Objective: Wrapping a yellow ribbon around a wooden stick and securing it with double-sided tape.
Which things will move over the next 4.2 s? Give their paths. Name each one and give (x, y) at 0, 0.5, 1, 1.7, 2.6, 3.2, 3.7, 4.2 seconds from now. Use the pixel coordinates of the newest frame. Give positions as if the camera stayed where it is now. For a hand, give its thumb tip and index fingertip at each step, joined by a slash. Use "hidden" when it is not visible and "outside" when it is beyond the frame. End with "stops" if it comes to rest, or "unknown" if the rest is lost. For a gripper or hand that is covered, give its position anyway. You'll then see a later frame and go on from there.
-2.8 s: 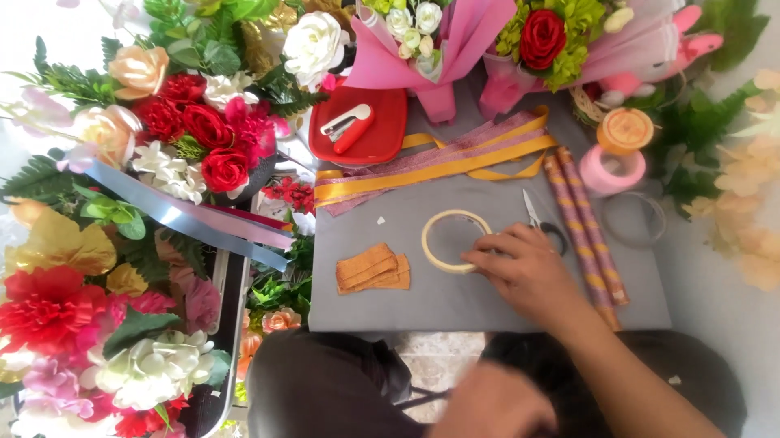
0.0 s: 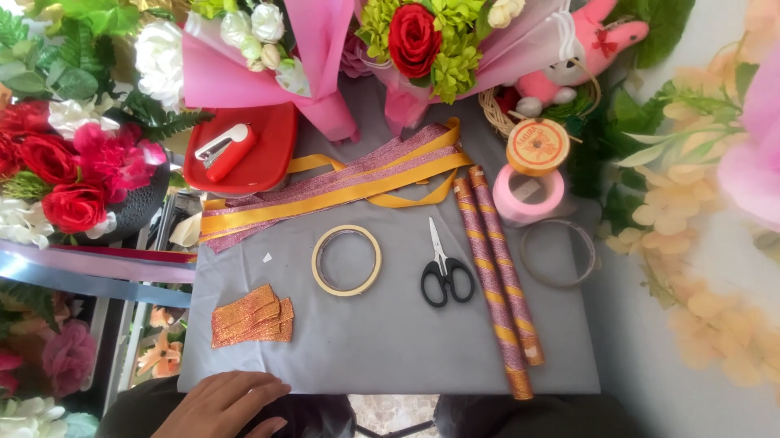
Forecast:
wooden stick: hidden hidden hidden (144, 262) (203, 284) (177, 260) (158, 243) (131, 250)
yellow ribbon: (408, 202) (408, 202) (408, 202) (408, 202) (408, 202) (395, 190) (394, 176) (380, 157)
cream double-sided tape roll: (346, 260) (346, 260) (346, 260) (346, 260) (287, 265) (211, 287) stops
left hand: (282, 422)/(287, 388) outside outside (128, 269)/(174, 307) (228, 261)/(252, 278) (190, 231)/(220, 253) (169, 219)/(202, 236) (159, 222)/(156, 258)

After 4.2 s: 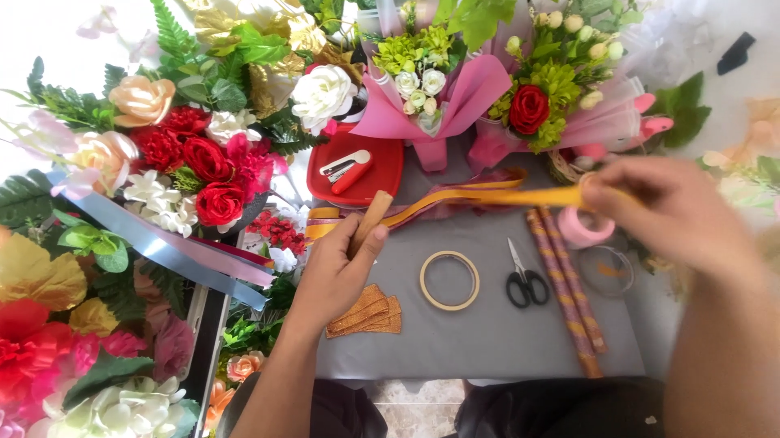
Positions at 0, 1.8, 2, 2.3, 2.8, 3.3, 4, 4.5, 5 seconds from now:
wooden stick: (351, 249) (372, 304) (399, 301) (450, 327) (442, 337) (432, 344) (417, 348) (415, 350) (356, 324)
yellow ribbon: (536, 197) hidden (578, 412) (513, 342) (491, 325) (490, 331) (491, 324) (493, 329) (450, 314)
left hand: (383, 229)/(364, 258) (414, 274)/(416, 285) (403, 249)/(421, 254) (462, 287)/(484, 285) (479, 308)/(462, 338) (485, 310)/(470, 346) (482, 315)/(461, 342) (488, 326)/(460, 335) (430, 286)/(401, 314)

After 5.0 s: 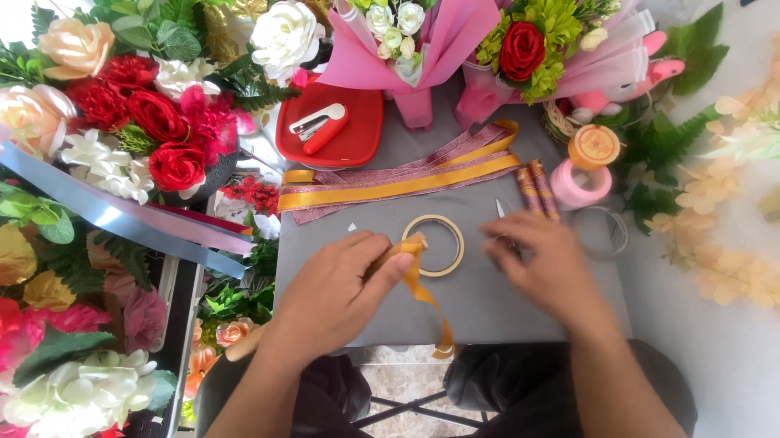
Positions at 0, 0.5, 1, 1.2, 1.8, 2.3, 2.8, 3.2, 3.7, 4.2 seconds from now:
wooden stick: (327, 298) (350, 304) (396, 328) (396, 317) (405, 320) (399, 323) (393, 324) (388, 328) (387, 335) (391, 339)
yellow ribbon: (420, 290) (439, 308) (488, 328) (486, 314) (492, 326) (491, 327) (488, 326) (485, 331) (491, 341) (498, 346)
cream double-sided tape roll: (433, 245) (435, 238) (445, 263) (437, 246) (450, 250) (446, 257) (440, 258) (432, 257) (437, 266) (441, 268)
left hand: (407, 256)/(377, 285) (435, 281)/(406, 302) (485, 336)/(451, 332) (475, 322)/(444, 320) (482, 335)/(449, 325) (485, 339)/(449, 324) (480, 338)/(445, 325) (476, 341)/(440, 328) (483, 351)/(447, 335) (493, 357)/(454, 339)
right hand: (482, 248)/(478, 228) (458, 261)/(446, 261) (487, 277)/(480, 257) (485, 261)/(483, 233) (496, 259)/(488, 239) (493, 256)/(492, 259) (497, 264)/(496, 271) (519, 248)/(502, 249) (487, 266)/(485, 266) (492, 264)/(492, 270)

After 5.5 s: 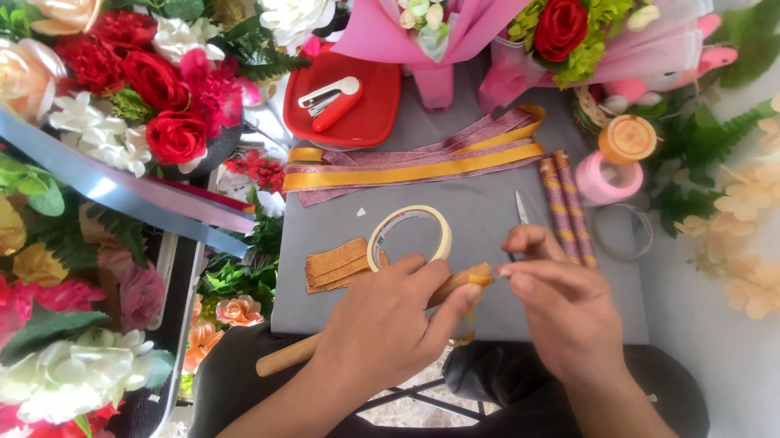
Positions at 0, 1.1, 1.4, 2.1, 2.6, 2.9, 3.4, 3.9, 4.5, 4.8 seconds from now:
wooden stick: (375, 320) (367, 324) (363, 324) (365, 326) (363, 327) (364, 326) (365, 325) (368, 328) (365, 335) (373, 327)
yellow ribbon: (472, 304) (468, 283) (469, 281) (469, 283) (470, 283) (470, 284) (477, 289) stops
left hand: (470, 289)/(439, 305) (468, 288)/(429, 317) (467, 286)/(429, 317) (466, 289)/(431, 314) (467, 289)/(434, 315) (468, 293)/(429, 321) (472, 297)/(432, 314) (471, 300)/(440, 307) (479, 302)/(448, 296) (475, 301)/(443, 301)
right hand: (516, 283)/(504, 269) (496, 289)/(487, 277) (494, 288)/(488, 270) (499, 304)/(488, 279) (497, 303)/(484, 276) (496, 305)/(484, 281) (506, 301)/(494, 276) (483, 290)/(477, 262) (489, 280)/(481, 274) (495, 276)/(471, 255)

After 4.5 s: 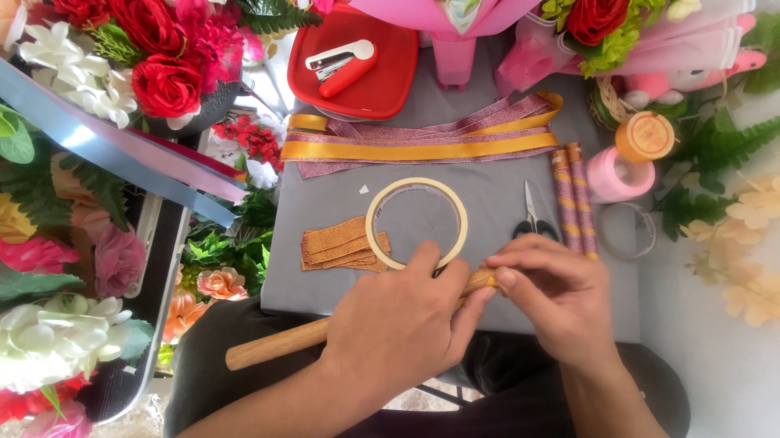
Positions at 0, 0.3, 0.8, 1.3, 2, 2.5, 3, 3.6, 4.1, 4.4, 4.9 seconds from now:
wooden stick: (366, 319) (374, 312) (382, 319) (379, 309) (372, 283) (388, 298) (399, 290) (399, 297) (413, 295) (423, 296) (432, 280)
yellow ribbon: (490, 281) (490, 276) (494, 282) (491, 275) (469, 286) (474, 284) (487, 285) (486, 285) (493, 285) (499, 286) (505, 295)
cream double-sided tape roll: (417, 225) (414, 228) (419, 235) (414, 228) (458, 221) stops
left hand: (489, 293)/(454, 284) (484, 291)/(448, 289) (491, 299)/(456, 291) (482, 291)/(446, 289) (472, 280)/(438, 259) (464, 278)/(463, 252) (473, 274)/(500, 234) (477, 277)/(501, 235) (481, 275)/(510, 235) (485, 279)/(515, 249) (488, 276)/(514, 238)
right hand: (499, 271)/(491, 264) (507, 268)/(482, 244) (518, 276)/(482, 261) (538, 265)/(489, 237) (474, 261)/(480, 262) (490, 290)/(478, 270) (500, 262)/(494, 273) (499, 262)/(497, 270) (504, 264)/(501, 270) (509, 270)/(502, 240) (521, 255)/(504, 243)

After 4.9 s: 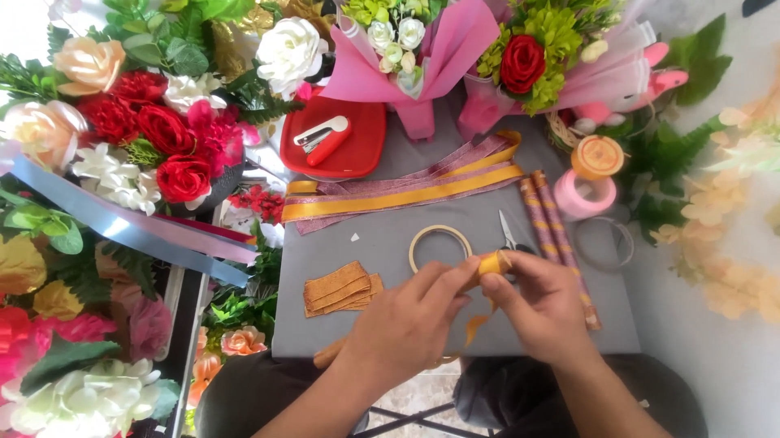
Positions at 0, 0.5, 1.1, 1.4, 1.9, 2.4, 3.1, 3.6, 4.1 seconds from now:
wooden stick: (412, 310) (423, 317) (425, 320) (422, 320) (424, 333) (433, 342) (427, 326) (430, 324) (435, 329)
yellow ribbon: (478, 316) (477, 313) (473, 313) (474, 316) (481, 308) (486, 308) (494, 324) stops
right hand: (485, 278)/(473, 270) (481, 282)/(468, 274) (480, 286)/(471, 279) (477, 284)/(468, 283) (476, 291)/(478, 310) (475, 294)/(486, 319) (481, 280)/(479, 297) (476, 285)/(478, 305) (477, 281)/(477, 304)

